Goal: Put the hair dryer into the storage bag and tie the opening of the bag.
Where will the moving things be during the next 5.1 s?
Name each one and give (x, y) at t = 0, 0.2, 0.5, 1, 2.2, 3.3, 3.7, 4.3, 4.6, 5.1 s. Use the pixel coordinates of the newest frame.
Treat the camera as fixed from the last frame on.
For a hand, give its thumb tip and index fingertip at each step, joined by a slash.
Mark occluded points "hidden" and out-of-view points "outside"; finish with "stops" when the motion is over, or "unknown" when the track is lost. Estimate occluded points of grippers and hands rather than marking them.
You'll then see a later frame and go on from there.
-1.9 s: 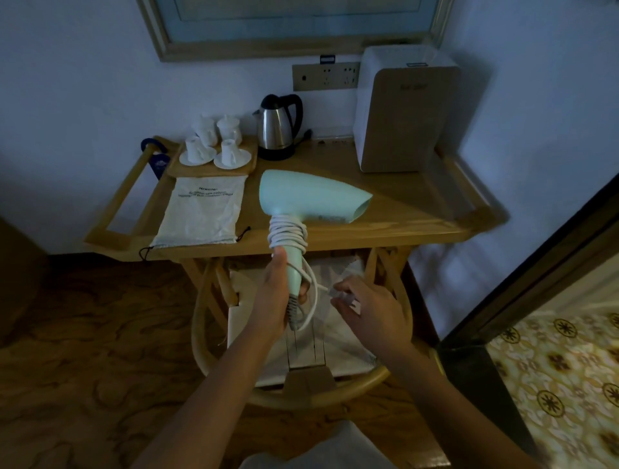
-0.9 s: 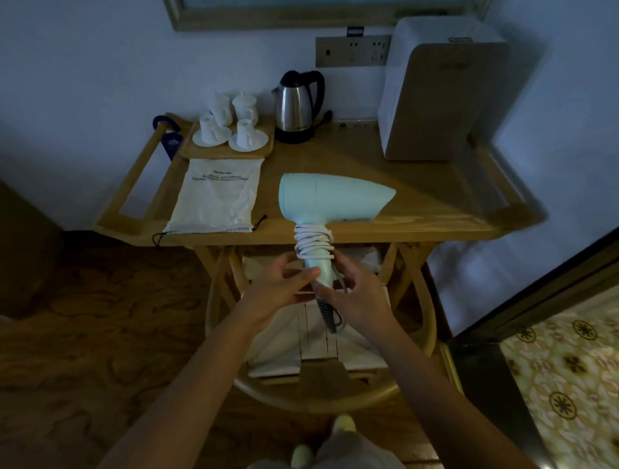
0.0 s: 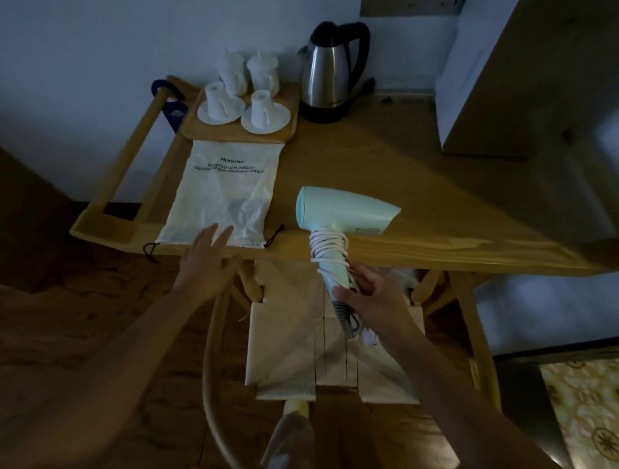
mint green hair dryer with white cord: (331, 228) (331, 215) (355, 211) (436, 239) (360, 256) (352, 262) hidden hidden hidden hidden
white drawstring storage bag: (223, 194) (223, 194) (237, 199) (349, 203) (348, 203) (359, 205) (356, 199) (354, 195) (359, 194) (365, 196)
left hand: (239, 252)/(229, 226) (252, 251)/(248, 218) (285, 252)/(281, 224) (405, 270)/(401, 235) (306, 235)/(317, 228) (311, 254)/(320, 246) (308, 251)/(316, 243) (326, 259)/(319, 229) (357, 258)/(360, 230) (351, 235)/(345, 213)
right hand: (331, 291)/(337, 267) (327, 271)/(332, 245) (352, 264)/(356, 239) (430, 294)/(433, 269) (387, 300)/(379, 277) (343, 273)/(356, 252) (338, 239)/(366, 220) (374, 247)/(393, 211) (401, 242)/(398, 238) (403, 262)/(402, 258)

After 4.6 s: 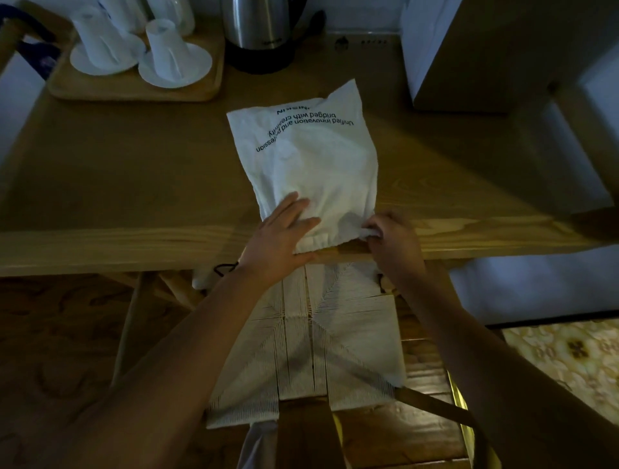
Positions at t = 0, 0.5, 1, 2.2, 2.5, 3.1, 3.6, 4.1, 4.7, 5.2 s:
white drawstring storage bag: (311, 169) (320, 171) (316, 178) (318, 191) (320, 190) (321, 195) (329, 197) (322, 189) (317, 192) (320, 182)
left hand: (313, 257)/(316, 218) (304, 226)/(294, 196) (255, 257)/(234, 236) (242, 274)/(251, 280) (277, 266)/(288, 284) (266, 283)/(270, 296) (218, 310)/(222, 311) (255, 178)/(260, 156) (303, 120)/(317, 106) (263, 169)/(260, 147)
right hand: (369, 231)/(366, 226) (373, 258)/(372, 252) (373, 269)/(375, 259) (372, 278)/(371, 265) (344, 266)/(336, 283) (382, 279)/(380, 291) (425, 291)/(422, 294) (376, 173)/(365, 154) (332, 116)/(318, 106) (283, 199)/(309, 159)

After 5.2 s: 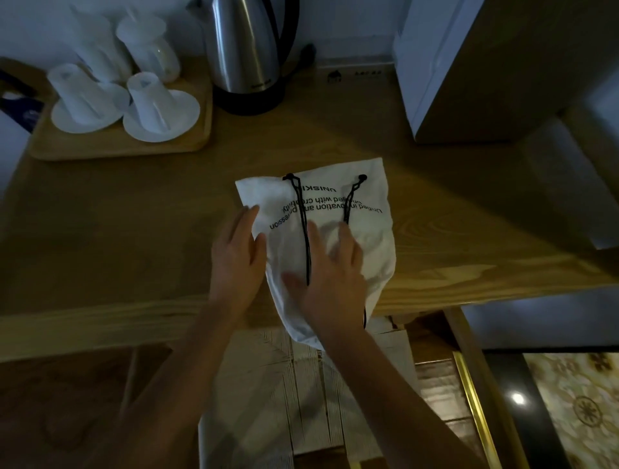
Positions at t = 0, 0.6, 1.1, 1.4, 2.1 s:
white drawstring storage bag: (324, 244) (351, 241) (466, 227) (520, 212) (527, 201)
left hand: (260, 232)/(256, 207) (283, 253)/(266, 225) (338, 252)/(320, 224) stops
right hand: (285, 268)/(310, 221) (327, 273)/(343, 232) (452, 253)/(475, 217) (497, 237)/(528, 201) (489, 240)/(508, 195)

